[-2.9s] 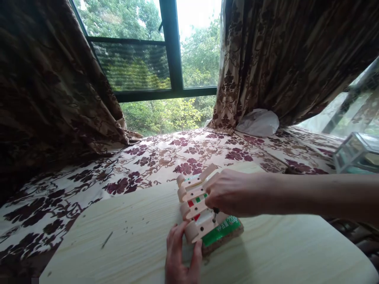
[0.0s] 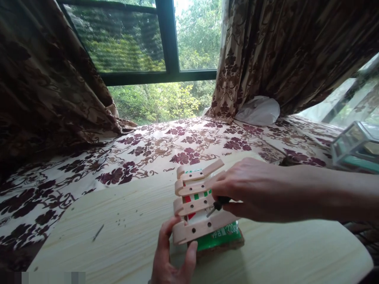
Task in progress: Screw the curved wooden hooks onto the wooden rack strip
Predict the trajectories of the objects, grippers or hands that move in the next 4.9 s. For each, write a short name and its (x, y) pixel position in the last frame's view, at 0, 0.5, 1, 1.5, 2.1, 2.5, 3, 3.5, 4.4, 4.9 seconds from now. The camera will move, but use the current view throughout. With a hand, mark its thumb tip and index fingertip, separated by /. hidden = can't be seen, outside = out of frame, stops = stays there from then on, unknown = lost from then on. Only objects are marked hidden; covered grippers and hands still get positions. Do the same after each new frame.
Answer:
black-handled screwdriver: (219, 204) (219, 208) (218, 216) (217, 208) (218, 209) (218, 214) (219, 215) (219, 215) (216, 215) (212, 208)
right hand: (232, 202)/(233, 206) (228, 213)/(235, 218) (227, 219)/(229, 227) (226, 212)/(231, 220) (223, 210)/(230, 220) (224, 217)/(232, 225) (226, 215)/(231, 225) (226, 217)/(229, 225) (224, 217)/(227, 222) (214, 213)/(216, 212)

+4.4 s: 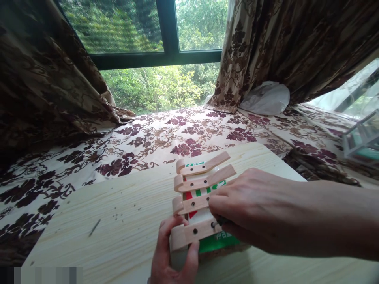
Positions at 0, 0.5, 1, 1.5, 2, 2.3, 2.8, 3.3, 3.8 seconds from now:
black-handled screwdriver: (221, 221) (215, 211) (214, 230) (214, 229) (213, 229) (213, 228) (211, 223) (212, 229) (212, 235)
right hand: (230, 224)/(235, 231) (219, 217)/(220, 215) (228, 227)/(232, 230) (221, 230)/(228, 237) (222, 232)/(231, 243) (220, 223)/(221, 219) (219, 223)/(223, 221) (217, 231)/(230, 243) (221, 232)/(229, 237)

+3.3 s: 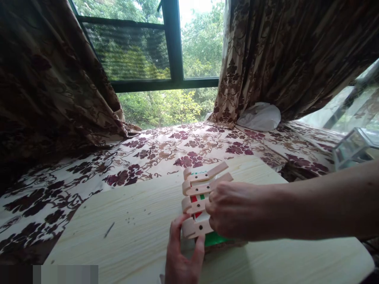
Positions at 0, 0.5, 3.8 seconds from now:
black-handled screwdriver: (216, 218) (216, 221) (261, 225)
wooden rack with curved hooks: (200, 201) (201, 201) (212, 204)
left hand: (198, 234)/(188, 217) (197, 234)/(188, 217) (113, 233)/(105, 230)
right hand: (220, 219)/(230, 228) (223, 219)/(228, 223) (262, 239)/(246, 219)

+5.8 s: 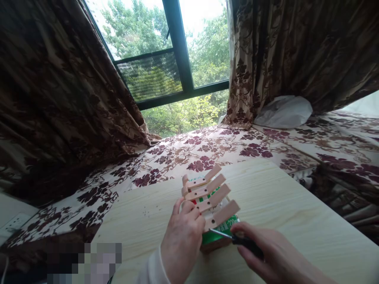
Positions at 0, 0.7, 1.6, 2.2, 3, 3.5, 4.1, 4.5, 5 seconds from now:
black-handled screwdriver: (238, 240) (231, 234) (227, 234) (221, 233) (221, 226) (206, 225) hidden hidden hidden
wooden rack with curved hooks: (207, 200) (207, 201) (206, 206) (206, 205) (207, 204) (206, 205) stops
left hand: (204, 223)/(205, 234) (202, 224)/(205, 232) (192, 233)/(183, 205) (199, 231)/(193, 220) (202, 229)/(200, 227) (203, 229)/(201, 226) (204, 231)/(200, 234) (203, 231)/(201, 231) (204, 230)/(200, 237)
right hand: (243, 250)/(231, 239) (231, 238)/(221, 233) (228, 238)/(216, 231) (221, 238)/(213, 233) (223, 229)/(218, 231) (218, 226)/(221, 233) (200, 217)/(205, 223) (202, 220)/(203, 220) (203, 219)/(200, 216)

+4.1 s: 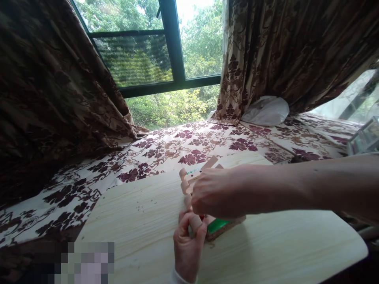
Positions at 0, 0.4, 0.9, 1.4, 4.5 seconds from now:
wooden rack with curved hooks: (202, 197) (201, 198) (202, 197) (202, 197) (205, 188)
left hand: (206, 220)/(202, 223) (206, 219)/(203, 220) (206, 218)/(202, 226) (206, 219)/(204, 220) (207, 204)/(202, 201)
right hand: (208, 205)/(213, 210) (209, 208)/(210, 208) (210, 207)/(206, 204) (206, 206)/(203, 203) (210, 182)/(214, 184)

